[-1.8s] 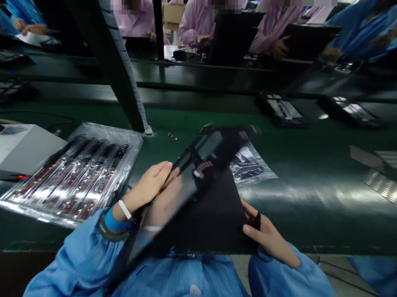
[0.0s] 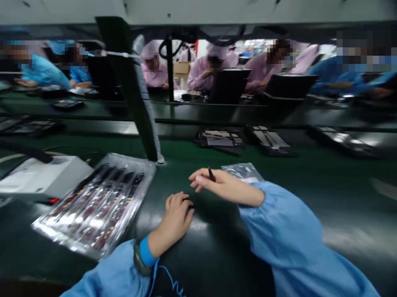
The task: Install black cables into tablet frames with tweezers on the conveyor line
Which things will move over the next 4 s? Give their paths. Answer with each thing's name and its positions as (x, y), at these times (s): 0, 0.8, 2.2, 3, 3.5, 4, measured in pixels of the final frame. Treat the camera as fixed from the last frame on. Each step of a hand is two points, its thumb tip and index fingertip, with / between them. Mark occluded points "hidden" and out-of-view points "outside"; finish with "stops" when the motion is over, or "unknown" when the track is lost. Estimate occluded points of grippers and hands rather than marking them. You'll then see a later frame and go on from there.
black tweezers: (211, 175) (193, 192) hidden (180, 209) (215, 183) outside
thin black flex cable: hidden hidden (176, 191) (175, 196) (176, 192) (167, 200)
left hand: (189, 209)/(193, 205) (89, 190)/(86, 186) (183, 202)/(183, 202) (184, 207)/(183, 203) (183, 199)/(181, 199) (169, 191)/(173, 195)
right hand: (196, 179)/(191, 182) (179, 193)/(178, 195) (181, 201)/(175, 197) (177, 204)/(177, 199) (208, 178)/(204, 180) outside

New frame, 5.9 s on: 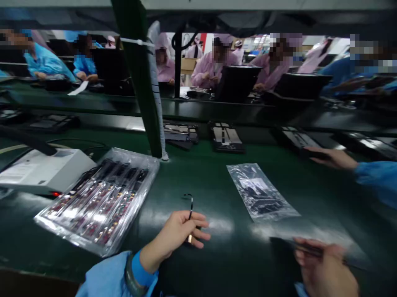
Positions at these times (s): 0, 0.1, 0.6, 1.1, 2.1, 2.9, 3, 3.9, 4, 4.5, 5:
black tweezers: (310, 250) (320, 249) (324, 243) (315, 236) (317, 238) (289, 236) (260, 228) (216, 218) (215, 218) (211, 218) (208, 219)
thin black flex cable: (190, 210) (190, 207) (184, 198) (182, 195) (182, 195) (197, 214) (197, 213) (191, 205) (196, 208) (192, 208) (197, 225)
left hand: (204, 224)/(205, 220) (204, 221)/(202, 215) (200, 206)/(196, 204) (198, 203)/(193, 202) (196, 205)/(193, 203) (216, 227)/(211, 220) (217, 231)/(212, 220) (205, 223)/(208, 217) (206, 223)/(209, 218) (205, 224)/(208, 219) (206, 225)/(210, 223)
right hand: (327, 242)/(306, 244) (311, 235)/(301, 236) (299, 227)/(302, 228) (293, 221)/(295, 222) (293, 222)/(295, 224) (271, 222)/(270, 225) (248, 219)/(247, 223) (215, 212)/(215, 219) (215, 212)/(214, 218) (211, 214)/(208, 215) (211, 216)/(208, 215)

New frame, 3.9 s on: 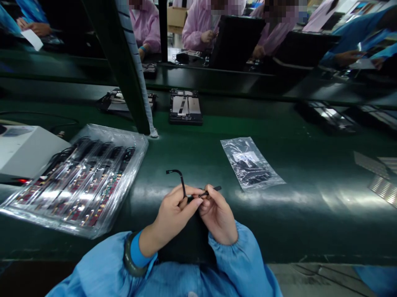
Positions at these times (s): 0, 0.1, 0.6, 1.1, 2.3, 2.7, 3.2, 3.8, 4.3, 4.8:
black tweezers: (208, 192) (207, 192) (203, 193) (200, 194) (203, 193) (204, 193) (208, 194) (210, 194) (210, 194) (224, 194)
thin black flex cable: (182, 182) (188, 185) (183, 185) (189, 201) (186, 197) (185, 189) (187, 189) (204, 207) (203, 209) (198, 202)
right hand: (208, 187)/(207, 193) (207, 187)/(206, 193) (204, 189)/(200, 190) (203, 191)/(200, 190) (205, 191)/(200, 189) (205, 191)/(204, 195) (210, 191)/(208, 194) (211, 191)/(208, 194) (211, 190)/(209, 197) (225, 192)/(222, 194)

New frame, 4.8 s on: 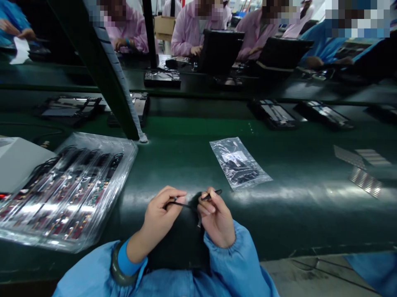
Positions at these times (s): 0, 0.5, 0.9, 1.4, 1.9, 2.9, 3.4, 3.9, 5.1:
black tablet frame with silver interior: (273, 113) (273, 113) (273, 113) (273, 113) (273, 113) (273, 113) (273, 113) hidden (237, 122)
black tweezers: (211, 196) (296, 187) (296, 182) (304, 187) (303, 188) (297, 183) (301, 174) (302, 170) (298, 174)
thin black flex cable: (185, 205) (169, 179) (170, 182) (169, 178) (168, 179) (188, 187) hidden hidden hidden
left hand: (182, 198)/(186, 196) (182, 185)/(184, 190) (184, 186)/(184, 189) (184, 186)/(183, 187) (180, 184)/(181, 186) (198, 180)/(205, 181) (256, 126)/(257, 128) unknown
right hand: (211, 193)/(210, 196) (292, 177)/(291, 182) (293, 172)/(291, 178) (310, 181)/(305, 184) (306, 180)/(301, 184) (293, 173)/(292, 178) (295, 166)/(293, 171) (299, 163)/(295, 168) (296, 164)/(294, 169)

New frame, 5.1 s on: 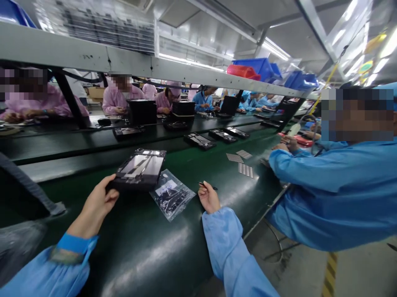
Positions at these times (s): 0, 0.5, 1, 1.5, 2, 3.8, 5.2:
black tablet frame with silver interior: (140, 168) (130, 208) (112, 276) (113, 279) (113, 273) stops
black tweezers: (208, 186) (207, 191) (155, 207) (142, 217) (119, 231) (165, 216) hidden
thin black flex cable: hidden hidden hidden (48, 266) (90, 259) hidden hidden
right hand: (204, 180)/(204, 184) (203, 187)/(205, 191) (137, 217)/(147, 216) (126, 223)/(136, 222) (106, 237)/(104, 241) (149, 219)/(154, 214) (149, 238)/(139, 237)

